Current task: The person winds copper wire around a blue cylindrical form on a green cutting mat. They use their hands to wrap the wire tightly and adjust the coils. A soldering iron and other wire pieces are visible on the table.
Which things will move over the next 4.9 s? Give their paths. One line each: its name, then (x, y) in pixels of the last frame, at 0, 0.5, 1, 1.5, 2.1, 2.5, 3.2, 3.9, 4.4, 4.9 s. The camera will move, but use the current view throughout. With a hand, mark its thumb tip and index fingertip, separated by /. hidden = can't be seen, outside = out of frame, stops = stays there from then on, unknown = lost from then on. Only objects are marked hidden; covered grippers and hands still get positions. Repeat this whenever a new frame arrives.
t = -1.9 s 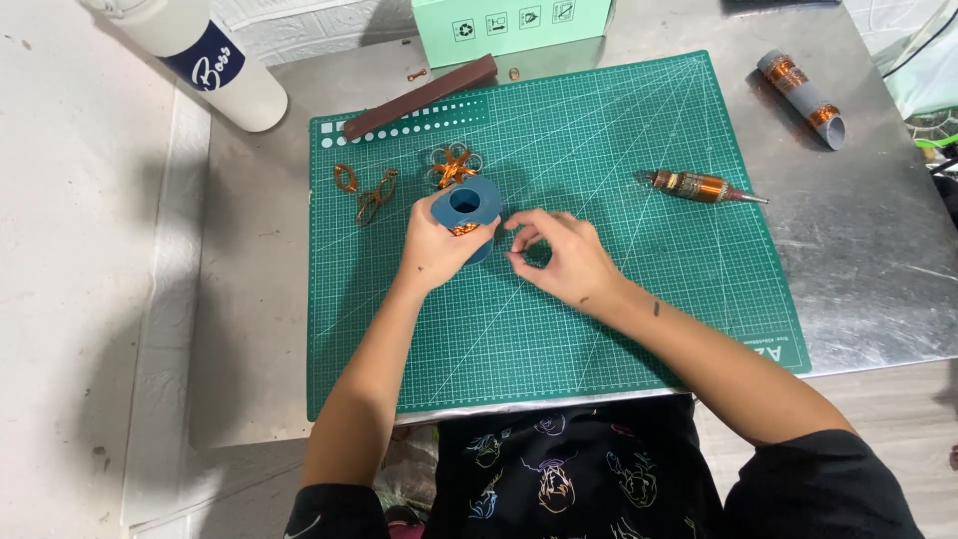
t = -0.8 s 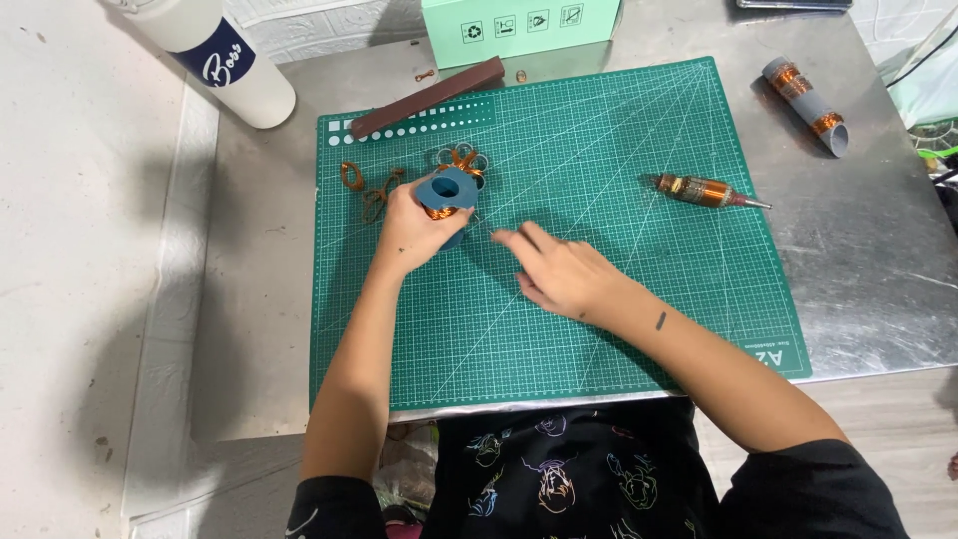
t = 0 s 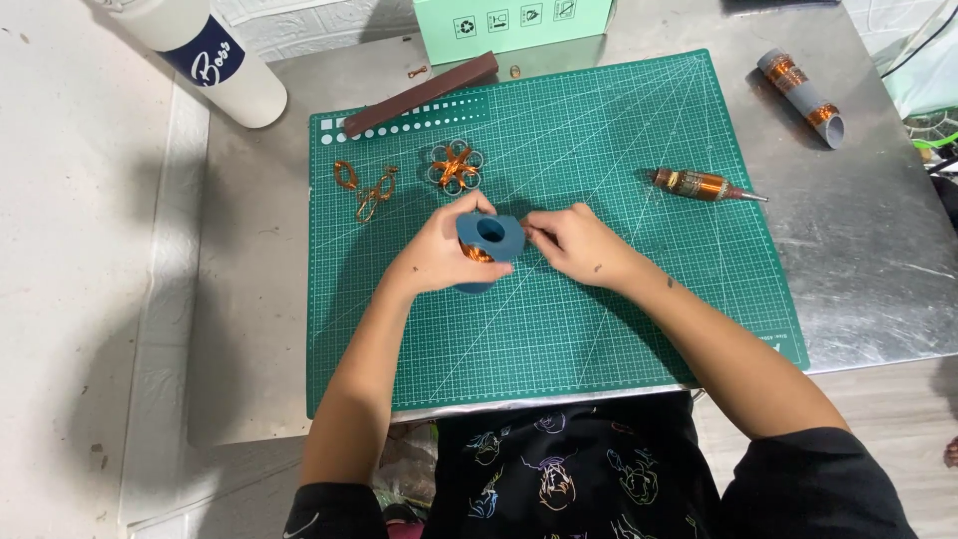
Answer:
blue spool of copper wire: (485, 249) (507, 291) (482, 220) (506, 307) (481, 228) (504, 273) (512, 241) (507, 259) (524, 292) (501, 236)
left hand: (504, 271)/(494, 234) (510, 303)/(514, 279) (489, 224)/(478, 200) (513, 314)/(517, 296) (487, 229)/(482, 205) (505, 277)/(508, 243) (517, 240)/(516, 220) (507, 263)/(512, 233) (529, 296)/(527, 265) (501, 235)/(499, 212)
right hand: (532, 229)/(524, 243) (533, 221)/(528, 223) (532, 246)/(545, 263) (522, 237)/(517, 238) (530, 236)/(520, 234) (528, 246)/(519, 246) (532, 233)/(529, 230) (536, 237)/(526, 237) stops

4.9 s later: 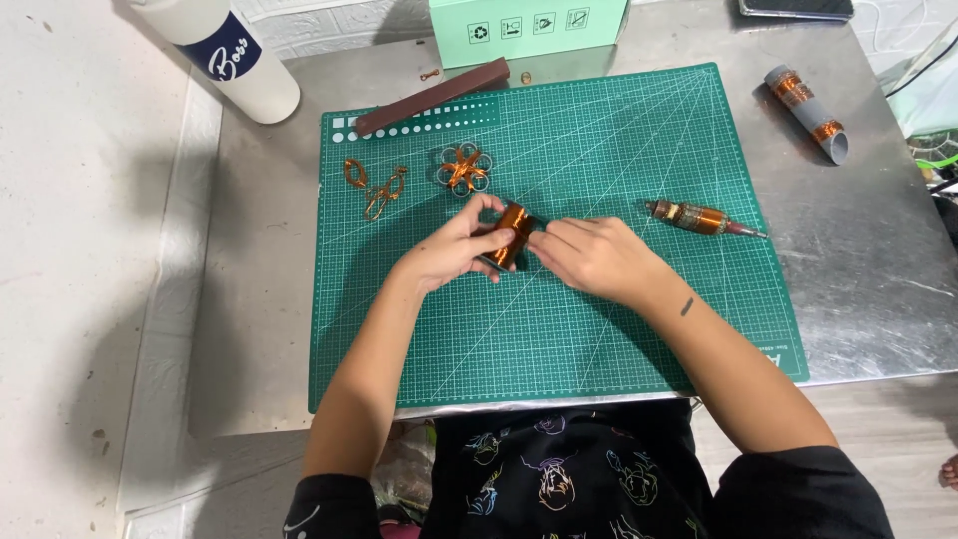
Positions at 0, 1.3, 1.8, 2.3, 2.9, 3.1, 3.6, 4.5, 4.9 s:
blue spool of copper wire: (509, 238) (515, 239) (508, 239) (499, 234) (478, 226) (485, 229) (499, 236) stops
left hand: (509, 238)/(508, 215) (536, 233)/(535, 233) (533, 248)/(533, 223) (529, 236)/(529, 217) (504, 227)/(503, 220) (513, 240)/(508, 238) (527, 247)/(529, 233) (521, 244)/(516, 234) (520, 244)/(514, 238)
right hand: (534, 246)/(537, 244) (540, 239)/(538, 236) (540, 236)/(535, 235) (542, 234)/(533, 230) (550, 231)/(542, 226) (541, 246)/(530, 219) (534, 252)/(541, 234) (534, 259)/(535, 244) (531, 247)/(529, 242)

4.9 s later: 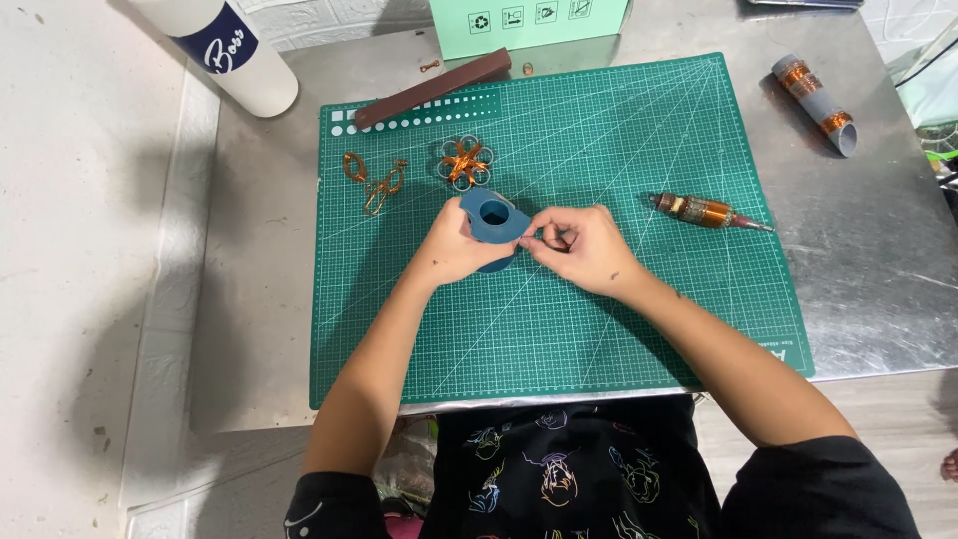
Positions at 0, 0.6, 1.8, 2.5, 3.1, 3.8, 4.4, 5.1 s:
blue spool of copper wire: (494, 229) (495, 231) (498, 234) (504, 241) (513, 257) (529, 280) (508, 218) (546, 289)
left hand: (521, 239)/(515, 232) (519, 240)/(514, 234) (516, 247)/(510, 245) (516, 270)/(521, 221) (513, 288)/(537, 248) (533, 300)/(532, 256) (514, 220)/(505, 190) (551, 299)/(553, 270)
right hand: (533, 242)/(530, 236) (541, 237)/(536, 232) (536, 256)/(553, 228) (535, 252)/(546, 255) (550, 250)/(549, 252) (540, 234)/(537, 234) (548, 233)/(550, 234) (546, 220)/(543, 221)

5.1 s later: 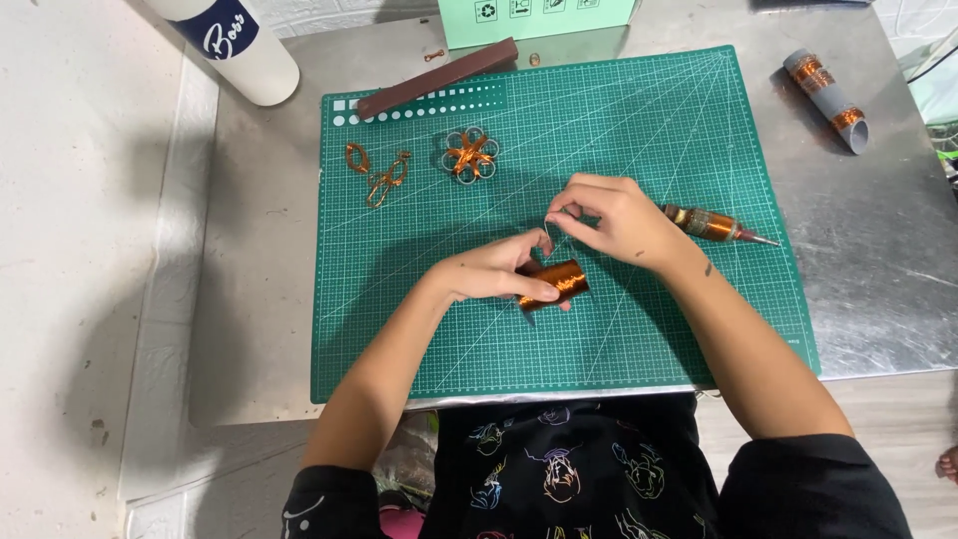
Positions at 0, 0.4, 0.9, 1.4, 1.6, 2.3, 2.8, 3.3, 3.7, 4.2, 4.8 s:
blue spool of copper wire: (552, 284) (533, 227) (514, 216) (525, 221) (526, 221) (512, 222) (502, 216) (420, 185) (334, 176) (356, 187) (426, 221)
copper-wound motor armature with metal shaft: (711, 226) (711, 226) (711, 226) (711, 226) (711, 226) (711, 226) (716, 228) (731, 209) (739, 200) (734, 170) (731, 169)
left hand: (558, 295)/(559, 265) (539, 232)/(540, 216) (538, 217)/(533, 205) (538, 217)/(542, 195) (532, 207)/(542, 198) (536, 226)/(535, 216) (527, 218)/(523, 212) (453, 188)/(451, 170) (359, 166)/(360, 162) (387, 189)/(388, 177) (440, 243)/(436, 210)
right hand: (553, 214)/(551, 215) (551, 230)/(549, 231) (554, 223)/(560, 224) (559, 216)/(561, 218) (557, 217)/(558, 219) (650, 209)/(648, 176) (714, 243)/(704, 211) (742, 223)/(735, 196) (747, 217)/(742, 187) (750, 186)/(737, 144) (468, 245)/(460, 216)

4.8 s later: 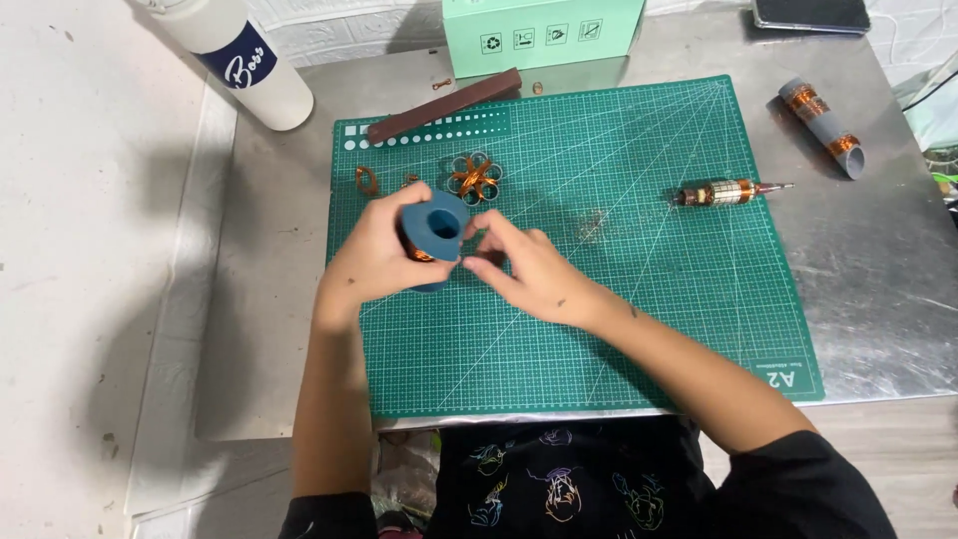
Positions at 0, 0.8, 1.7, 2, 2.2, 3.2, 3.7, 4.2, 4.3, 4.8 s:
blue spool of copper wire: (431, 243) (481, 259) (483, 249) (507, 280) (516, 268) (488, 259) (513, 267) (482, 220) (477, 224) (511, 278)
left hand: (445, 264)/(441, 232) (493, 287)/(481, 240) (467, 227)/(485, 222) (496, 269)/(500, 260) (501, 256)/(499, 251) (478, 246)/(485, 239) (503, 251)/(495, 253) (463, 218)/(452, 216) (462, 217)/(451, 216) (499, 267)/(494, 257)
right hand: (471, 266)/(465, 238) (515, 263)/(498, 239) (509, 252)/(515, 256) (539, 227)/(534, 233) (536, 234)/(534, 237) (531, 248)/(526, 258) (531, 240)/(539, 254) (516, 257)/(511, 276) (513, 254)/(510, 278) (541, 233)/(533, 244)

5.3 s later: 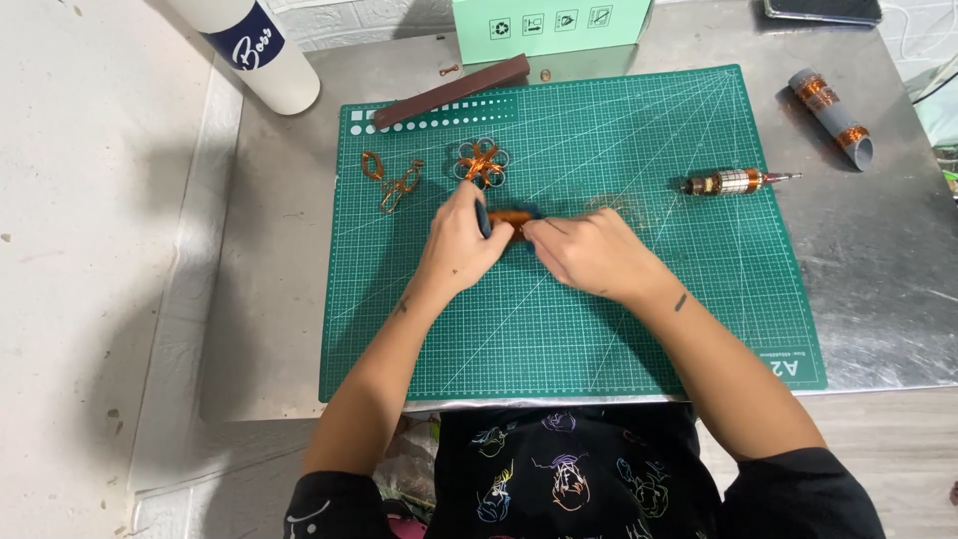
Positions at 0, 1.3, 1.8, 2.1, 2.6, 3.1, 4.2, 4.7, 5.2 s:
blue spool of copper wire: (507, 223) (510, 267) (520, 244) (504, 217) (486, 196) (471, 192) (523, 255) (511, 254) (519, 220)
left hand: (498, 226)/(485, 216) (506, 248)/(503, 246) (512, 243)/(500, 237) (496, 222)/(477, 212) (470, 199)/(457, 194) (454, 184)/(444, 190) (519, 247)/(513, 233) (517, 269)/(509, 251) (525, 214)/(529, 208)
right hand: (537, 232)/(532, 234) (544, 227)/(543, 241) (547, 224)/(544, 231) (535, 234)/(541, 248) (526, 248)/(535, 265) (524, 246)/(522, 261) (533, 233)/(540, 237) (528, 240)/(535, 243) (537, 215)/(548, 219)

